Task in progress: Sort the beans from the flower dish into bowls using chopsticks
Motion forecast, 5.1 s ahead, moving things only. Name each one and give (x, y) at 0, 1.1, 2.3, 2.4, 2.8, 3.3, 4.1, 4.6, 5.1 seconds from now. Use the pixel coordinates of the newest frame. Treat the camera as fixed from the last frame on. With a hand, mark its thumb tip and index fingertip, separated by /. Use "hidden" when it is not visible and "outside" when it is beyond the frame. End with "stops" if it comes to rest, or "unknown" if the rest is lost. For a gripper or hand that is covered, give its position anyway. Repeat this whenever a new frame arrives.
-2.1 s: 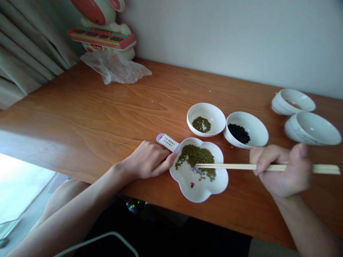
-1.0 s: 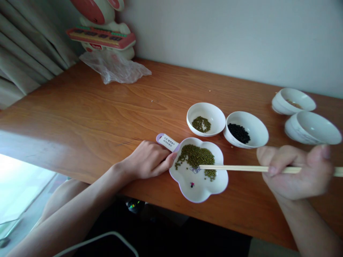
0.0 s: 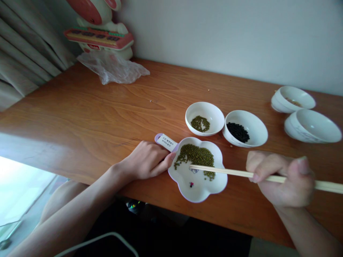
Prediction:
pair of wooden chopsticks: (267, 177) (288, 177) (263, 141) (261, 137) (252, 144) (253, 155) (247, 163) (253, 159) (257, 160)
flower-shaped dish with purple handle: (198, 170) (198, 170) (198, 170) (198, 170) (194, 171) (186, 171) (190, 169) (190, 165) (191, 165)
left hand: (174, 157)/(161, 164) (175, 156)/(162, 164) (175, 126)/(167, 135) (178, 135)/(173, 140) (175, 146)/(165, 150) (172, 139)/(161, 154) (172, 142)/(157, 156) (172, 143)/(164, 153) (174, 136)/(162, 146)
right hand: (298, 160)/(256, 183) (322, 157)/(271, 183) (312, 100)/(274, 141) (306, 99)/(269, 140) (302, 118)/(255, 145) (307, 139)/(249, 161) (301, 151)/(240, 169) (308, 144)/(246, 165) (313, 143)/(248, 164)

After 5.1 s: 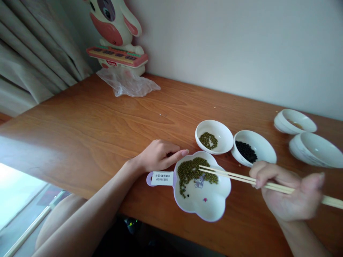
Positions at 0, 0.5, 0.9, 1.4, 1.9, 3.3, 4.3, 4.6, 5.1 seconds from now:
pair of wooden chopsticks: (271, 186) (272, 186) (270, 190) (271, 191) (274, 188) (244, 174) (253, 189) (252, 199) (262, 201)
right hand: (327, 176)/(262, 190) (323, 176)/(260, 189) (298, 175)/(256, 192) (299, 177)/(259, 193) (312, 175)/(261, 191) (264, 159)/(261, 175) (275, 169)/(248, 193) (266, 181)/(236, 207) (291, 183)/(248, 209)

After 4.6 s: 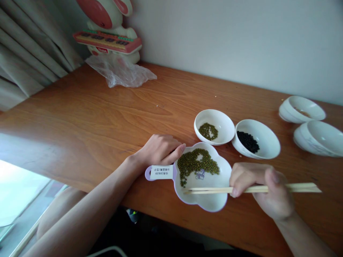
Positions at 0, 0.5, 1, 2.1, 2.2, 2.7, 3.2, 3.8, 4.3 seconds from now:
pair of wooden chopsticks: (254, 189) (265, 191) (264, 192) (260, 197) (258, 196) (265, 189) (263, 193) (265, 188) (281, 189)
right hand: (271, 171)/(236, 198) (299, 172)/(249, 200) (290, 179)/(249, 201) (292, 189)/(242, 204) (290, 188)/(240, 202) (303, 178)/(249, 196) (296, 177)/(250, 203) (305, 173)/(252, 194) (327, 167)/(275, 200)

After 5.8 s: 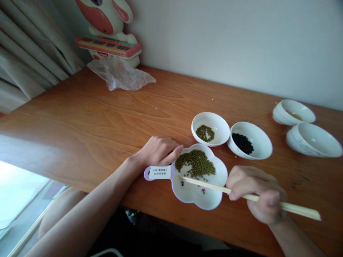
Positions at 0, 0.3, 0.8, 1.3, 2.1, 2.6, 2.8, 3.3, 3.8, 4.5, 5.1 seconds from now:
pair of wooden chopsticks: (251, 196) (266, 189) (272, 184) (273, 182) (267, 186) (265, 188) (269, 186) (263, 172) (240, 178) (260, 170) (259, 172)
right hand: (271, 197)/(233, 201) (286, 184)/(245, 194) (304, 171)/(258, 192) (302, 168)/(255, 187) (288, 169)/(252, 192) (284, 173)/(247, 193) (290, 172)/(250, 189) (309, 163)/(244, 170) (255, 168)/(229, 183) (274, 154)/(242, 168) (282, 155)/(239, 171)

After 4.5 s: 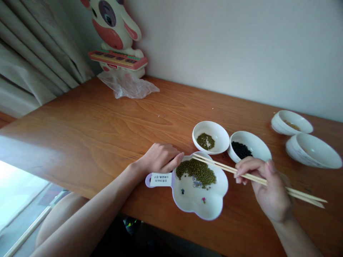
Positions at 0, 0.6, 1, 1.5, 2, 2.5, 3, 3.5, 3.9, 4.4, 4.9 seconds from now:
pair of wooden chopsticks: (259, 180) (258, 182) (254, 182) (259, 187) (255, 184) (257, 185) (259, 186) (246, 171) stops
right hand: (272, 165)/(241, 178) (279, 165)/(239, 181) (288, 169)/(235, 180) (286, 174)/(239, 186) (287, 171)/(237, 183) (289, 173)/(239, 184) (280, 171)/(240, 186) (267, 155)/(255, 175) (254, 167)/(247, 170) (247, 170)/(247, 174) (252, 164)/(251, 173)

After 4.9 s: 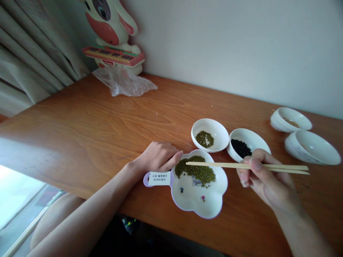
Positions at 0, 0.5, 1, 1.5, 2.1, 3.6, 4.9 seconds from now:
pair of wooden chopsticks: (248, 166) (250, 166) (254, 167) (251, 183) (244, 188) (262, 177) (262, 178)
right hand: (252, 162)/(251, 171) (262, 155)/(246, 169) (260, 158)/(240, 168) (273, 167)/(234, 187) (264, 176)/(229, 193) (327, 177)/(243, 178) (322, 170)/(244, 179)

